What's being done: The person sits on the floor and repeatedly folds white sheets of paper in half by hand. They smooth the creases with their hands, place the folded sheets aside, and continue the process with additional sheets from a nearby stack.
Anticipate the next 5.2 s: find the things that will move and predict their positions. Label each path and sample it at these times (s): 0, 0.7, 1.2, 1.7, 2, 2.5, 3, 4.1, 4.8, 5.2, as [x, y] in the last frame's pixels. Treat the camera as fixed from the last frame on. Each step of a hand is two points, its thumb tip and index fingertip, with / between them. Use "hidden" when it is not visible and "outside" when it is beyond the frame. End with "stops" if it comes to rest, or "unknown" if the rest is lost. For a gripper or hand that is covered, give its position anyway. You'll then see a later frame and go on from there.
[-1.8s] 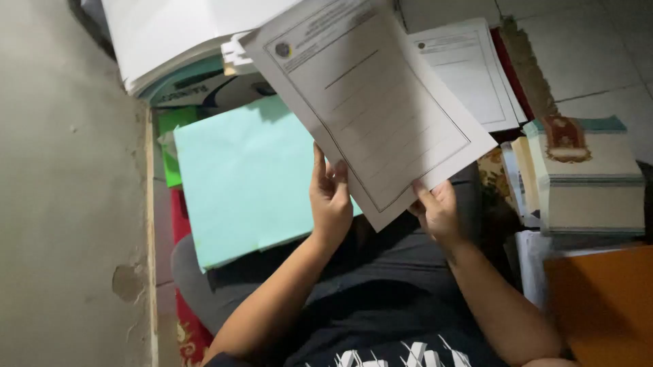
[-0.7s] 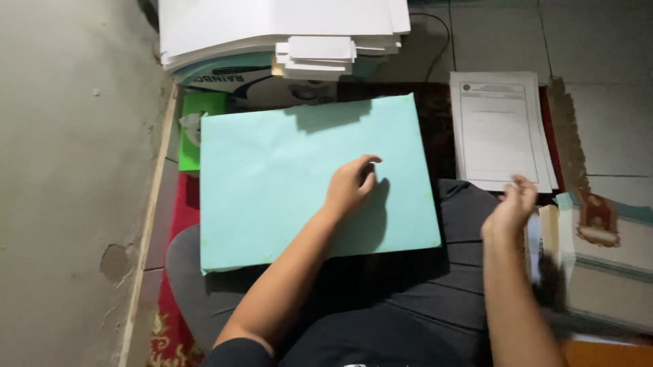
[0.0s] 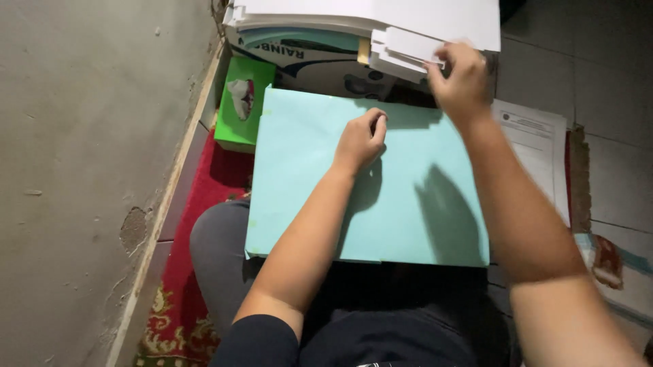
white paper folder with printed cover: [372, 10] [380, 9] [365, 81] [401, 202] [453, 209] [400, 207] [344, 208] [346, 202] [346, 207] [354, 205]
left hand: [382, 120]/[386, 124] [375, 113]/[384, 115] [372, 143]/[369, 145] [392, 273]/[377, 274] [376, 349]/[376, 346] outside/[367, 366] [383, 152]/[379, 128] [363, 145]/[355, 117] [372, 140]/[363, 116] [390, 102]/[375, 89]
right hand: [427, 63]/[435, 59] [405, 9]/[413, 20] [400, 194]/[408, 177] [522, 247]/[498, 234] [589, 241]/[569, 216] [440, 248]/[438, 223] [392, 241]/[392, 209] [369, 155]/[370, 128] [401, 236]/[406, 203] [404, 242]/[407, 208]

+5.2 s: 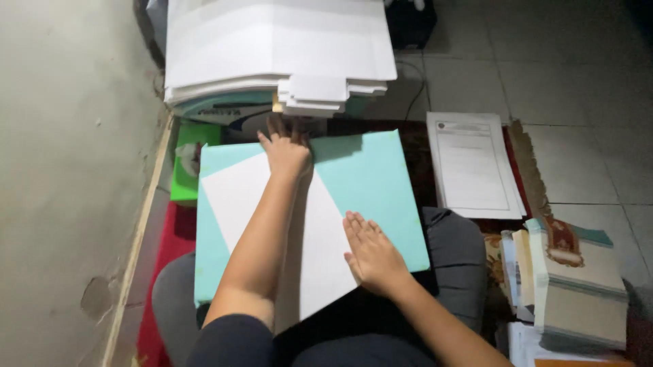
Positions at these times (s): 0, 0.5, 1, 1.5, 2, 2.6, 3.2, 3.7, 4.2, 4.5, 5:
left hand: [307, 133]/[296, 125] [297, 180]/[289, 156] [295, 178]/[286, 157] [293, 176]/[281, 157] [310, 157]/[297, 135] [315, 171]/[299, 147] [293, 167]/[274, 149] [291, 167]/[276, 151] [307, 166]/[294, 143] [296, 134]/[281, 115] [294, 165]/[281, 145]
right hand: [345, 255]/[344, 223] [341, 252]/[341, 222] [295, 166]/[297, 140] [292, 170]/[296, 145] [338, 251]/[342, 219] [338, 251]/[339, 220] [295, 168]/[294, 148] [292, 172]/[295, 154] [332, 254]/[329, 221] [333, 253]/[329, 220] [331, 247]/[327, 216]

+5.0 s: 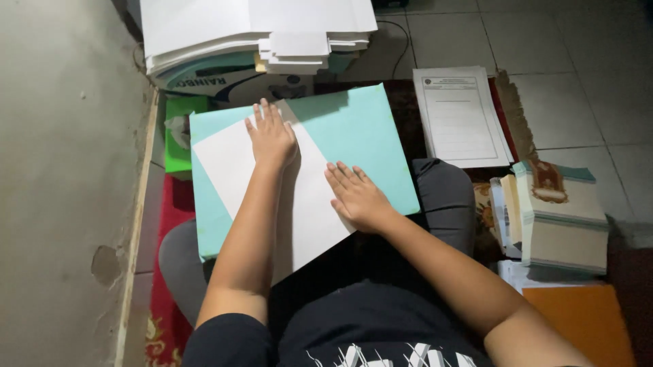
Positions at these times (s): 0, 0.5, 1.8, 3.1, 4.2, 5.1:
white paper folder with printed cover: [281, 194] [289, 189] [281, 191] [354, 139] [460, 114] [460, 113]
left hand: [288, 125]/[273, 107] [279, 132]/[270, 109] [345, 245]/[350, 207] [309, 197]/[291, 181] [365, 115]/[372, 114] [373, 110]/[399, 121]
right hand: [331, 201]/[324, 173] [278, 130]/[277, 108] [392, 203]/[380, 192] [435, 229]/[401, 195] [465, 151]/[479, 156] [464, 152]/[487, 143]

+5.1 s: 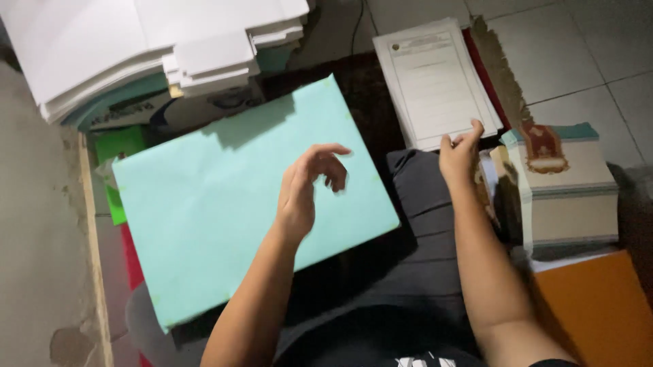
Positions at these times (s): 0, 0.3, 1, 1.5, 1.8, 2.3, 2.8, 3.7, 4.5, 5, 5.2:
white paper folder with flaps: [148, 29] [148, 29] [148, 29] [156, 40] [156, 33] [214, 82] [221, 267] [187, 217] [195, 210] [191, 210] [189, 211]
left hand: [303, 166]/[346, 162] outside [301, 224]/[327, 216] [236, 69]/[214, 55] [231, 64]/[202, 58] [239, 179]/[246, 173] [283, 291]/[287, 289] [236, 245]/[224, 216] [236, 247]/[223, 215] [225, 253]/[214, 220] [227, 251]/[214, 219]
right hand: [445, 139]/[470, 123] [417, 147]/[421, 131] [356, 138]/[350, 132] [292, 188]/[288, 183] [291, 190]/[291, 188] [330, 167]/[314, 172] [356, 234]/[348, 185] [265, 252]/[266, 214] [256, 238]/[253, 201] [260, 232]/[259, 196] [250, 235]/[242, 202]

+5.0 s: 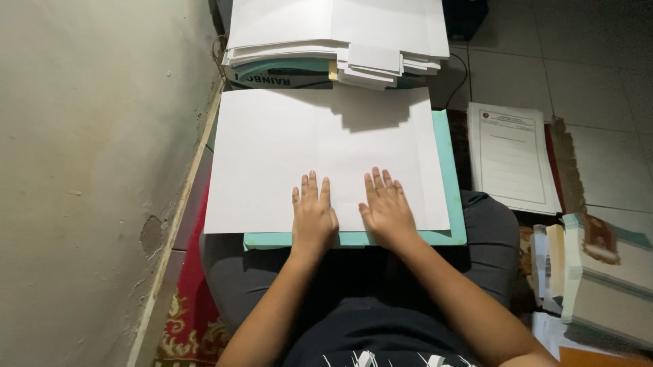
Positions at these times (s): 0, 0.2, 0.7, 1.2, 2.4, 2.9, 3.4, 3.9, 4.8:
white paper folder with flaps: [324, 160] [321, 160] [323, 161] [324, 162] [326, 158] [342, 163] [337, 168] [311, 169] [294, 160]
left hand: [323, 209]/[326, 180] [324, 208]/[326, 179] [323, 207]/[326, 179] [323, 207]/[325, 179] [327, 205]/[324, 179] [364, 235]/[365, 211] [365, 231]/[370, 208] [343, 219]/[349, 208] [370, 252]/[379, 216]
right hand: [358, 204]/[364, 177] [347, 204]/[350, 176] [358, 202]/[360, 177] [346, 200]/[344, 177] [339, 204]/[334, 180] [409, 211]/[419, 185] [437, 206]/[441, 192] [420, 217]/[437, 187] [379, 196]/[383, 171]

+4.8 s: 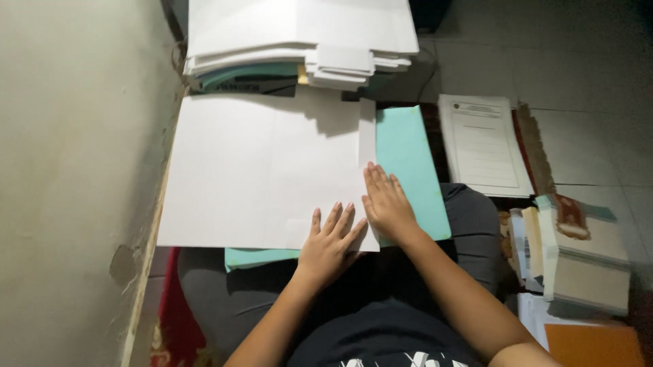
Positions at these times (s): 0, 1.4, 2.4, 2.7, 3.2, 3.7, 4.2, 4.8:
white paper folder with flaps: [272, 171] [276, 171] [275, 172] [277, 171] [279, 168] [277, 173] [277, 169] [337, 216]
left hand: [360, 255]/[366, 218] [353, 247]/[364, 238] [354, 251]/[366, 234] [354, 251]/[366, 238] [337, 247]/[360, 221] [350, 247]/[365, 233] [346, 233]/[356, 220] [322, 298]/[340, 290]
right hand: [363, 197]/[365, 171] [356, 203]/[369, 173] [364, 186]/[377, 159] [362, 176]/[376, 149] [363, 145]/[377, 122] [359, 194]/[374, 166] [358, 136]/[371, 114] [460, 186]/[449, 183]

